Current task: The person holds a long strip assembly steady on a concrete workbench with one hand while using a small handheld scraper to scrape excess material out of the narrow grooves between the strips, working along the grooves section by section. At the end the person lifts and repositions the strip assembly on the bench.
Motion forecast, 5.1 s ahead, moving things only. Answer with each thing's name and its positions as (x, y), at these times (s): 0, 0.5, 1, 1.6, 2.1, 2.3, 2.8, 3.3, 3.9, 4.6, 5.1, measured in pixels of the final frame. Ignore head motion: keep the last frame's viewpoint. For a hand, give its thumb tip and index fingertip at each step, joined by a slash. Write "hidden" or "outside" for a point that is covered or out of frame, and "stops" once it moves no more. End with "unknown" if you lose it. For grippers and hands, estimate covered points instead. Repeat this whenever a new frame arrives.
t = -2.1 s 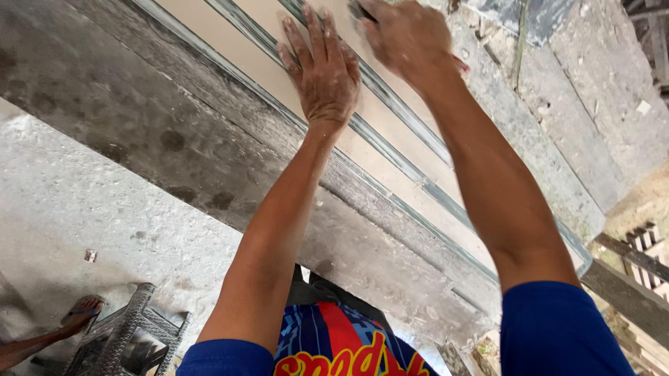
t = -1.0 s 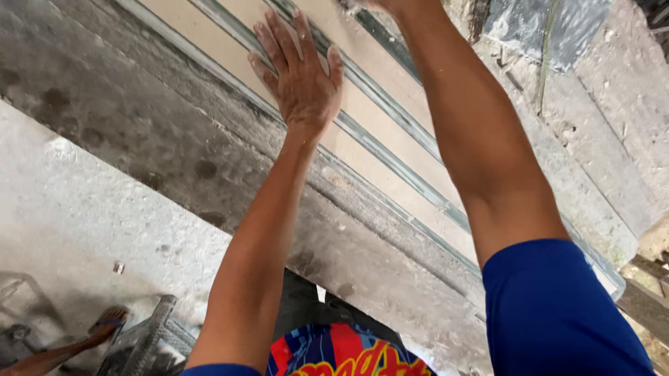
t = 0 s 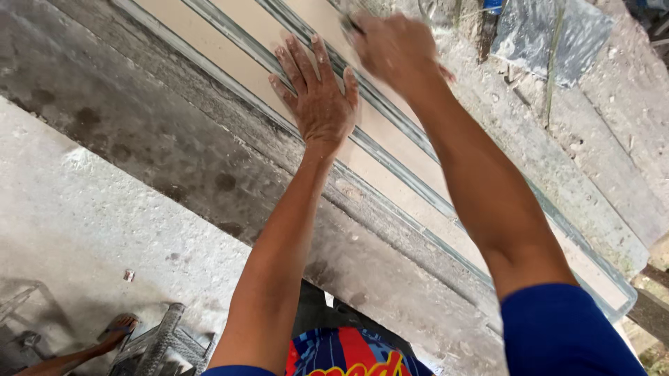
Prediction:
small scraper with red handle: (355, 27) (358, 12) (529, 173) (589, 244) (544, 261) (514, 228) (502, 223) (491, 215) (486, 197) (489, 208) (483, 198)
left hand: (347, 67)/(313, 33) (349, 69)/(314, 35) (354, 70)/(318, 38) (359, 85)/(325, 53) (373, 117)/(340, 83) (381, 123)/(340, 87) (400, 175)/(366, 120) (402, 182)/(370, 123) (399, 182)/(369, 119) stops
right hand: (353, 32)/(361, 17) (355, 22)/(372, 15) (510, 169)/(509, 153) (580, 244)/(575, 229) (541, 271)/(539, 258) (512, 245)/(507, 230) (503, 239)/(498, 224) (489, 232)/(481, 214) (482, 211)/(481, 189) (484, 221)/(481, 196) (477, 210)/(476, 186)

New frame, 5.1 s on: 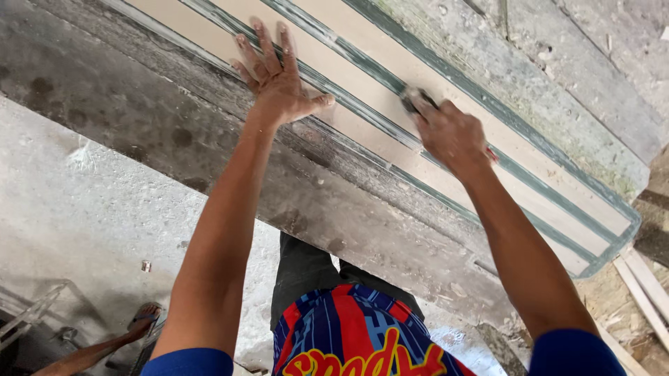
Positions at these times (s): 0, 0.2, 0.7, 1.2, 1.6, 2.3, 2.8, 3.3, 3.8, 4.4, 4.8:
small scraper with red handle: (418, 101) (365, 58) (349, 56) (326, 32) (336, 40) outside (468, 155) (441, 162) (449, 168) (400, 136) (419, 146)
left hand: (330, 102)/(282, 29) (330, 95)/(280, 20) (330, 100)/(273, 24) (327, 97)/(267, 25) (326, 93)/(263, 19) (324, 93)/(260, 23) (322, 102)/(262, 26) (333, 108)/(288, 57) (337, 103)/(297, 69) (333, 98)/(295, 65) (334, 99)/(292, 57)
right hand: (412, 114)/(411, 91) (365, 76)/(365, 57) (345, 72)/(342, 46) (321, 49)/(326, 31) (329, 53)/(341, 37) outside (459, 163)/(468, 146) (436, 177)/(436, 156) (445, 183)/(445, 164) (399, 153)/(402, 138) (413, 162)/(412, 141)

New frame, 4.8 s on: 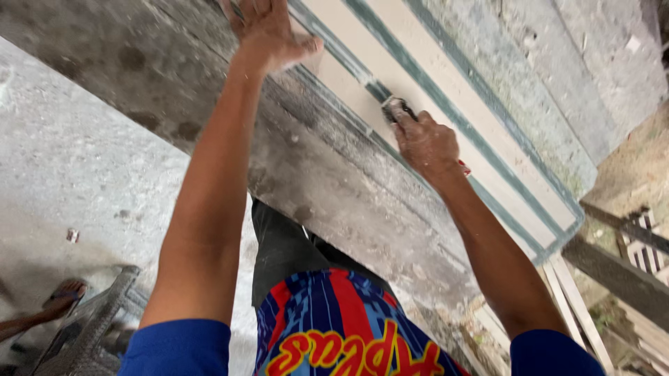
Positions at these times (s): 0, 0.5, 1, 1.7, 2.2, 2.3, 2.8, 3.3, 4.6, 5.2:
small scraper with red handle: (398, 112) (407, 114) (344, 57) outside (326, 33) outside outside outside hidden (475, 151)
left hand: (317, 46)/outside (321, 41)/outside (298, 7)/outside outside outside outside outside outside outside (190, 53)/(139, 27)
right hand: (391, 127)/(392, 107) (400, 132)/(402, 113) (340, 72)/(340, 53) outside (322, 53)/(326, 35) (281, 11)/outside outside outside outside (480, 120)/(482, 99)

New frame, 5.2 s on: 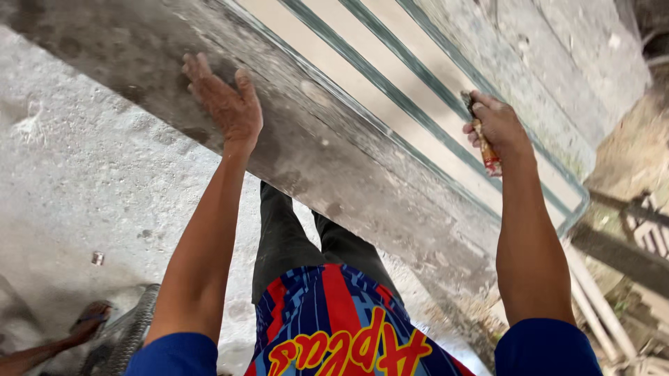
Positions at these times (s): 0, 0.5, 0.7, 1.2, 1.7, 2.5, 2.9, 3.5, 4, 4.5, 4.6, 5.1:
small scraper with red handle: (482, 136) (452, 187) (421, 164) (363, 99) (388, 122) (397, 129) (299, 41) (314, 58) outside outside outside outside
left hand: (241, 69)/(198, 50) (300, 121)/(234, 101) (301, 119)/(236, 98) (300, 112)/(236, 92) (299, 110)/(236, 89) (296, 105)/(234, 84) (294, 102)/(230, 80) (291, 99)/(231, 78) (269, 105)/(222, 71) outside outside outside
right hand: (484, 108)/(484, 91) (444, 197)/(445, 178) (418, 178)/(414, 159) (362, 118)/(360, 99) (385, 138)/(383, 120) (395, 146)/(392, 127) (299, 55)/(301, 46) (315, 78)/(313, 60) outside (240, 14)/outside outside outside

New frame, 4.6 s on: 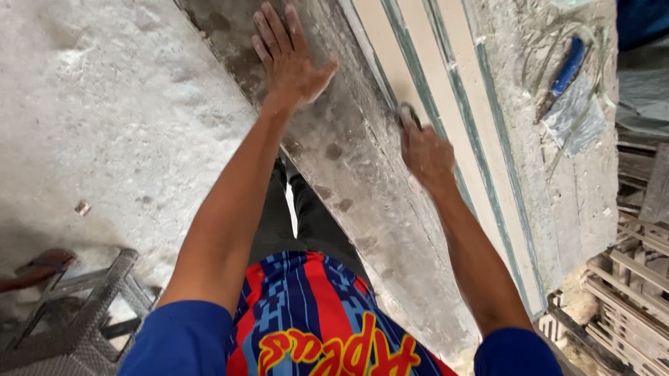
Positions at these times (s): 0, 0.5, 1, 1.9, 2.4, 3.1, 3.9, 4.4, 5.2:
small scraper with red handle: (408, 118) (379, 40) (387, 78) (384, 75) outside outside outside (447, 142) outside
left hand: (334, 58)/(284, 4) (337, 68)/(287, 3) (334, 67)/outside (328, 22)/outside unknown
right hand: (404, 134)/(403, 112) (378, 60)/(378, 43) (382, 93)/(385, 80) (380, 93)/(380, 69) outside outside outside (440, 147)/(452, 137) outside

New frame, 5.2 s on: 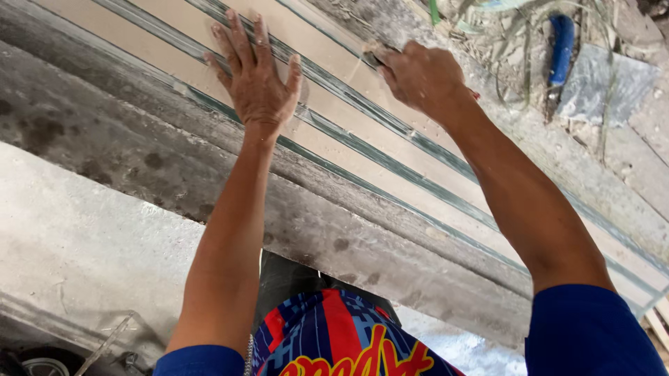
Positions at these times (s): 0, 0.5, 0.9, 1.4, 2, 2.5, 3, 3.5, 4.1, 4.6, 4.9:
small scraper with red handle: (380, 59) (433, 80) (427, 80) (330, 3) (408, 79) (449, 116) (389, 69) (367, 44) (338, 10) stops
left hand: (295, 55)/(256, 17) (294, 53)/(257, 15) (294, 53)/(257, 13) (294, 52)/(258, 13) (294, 48)/(258, 12) (293, 52)/(257, 14) (292, 49)/(256, 12) (289, 43)/(256, 5) (288, 38)/outside stops
right hand: (385, 71)/(387, 54) (432, 85)/(429, 73) (427, 88)/(422, 77) (331, 17)/(332, 6) (408, 91)/(411, 70) (445, 123)/(445, 102) (390, 86)/(393, 67) outside (341, 22)/(336, 2) outside (335, 18)/outside

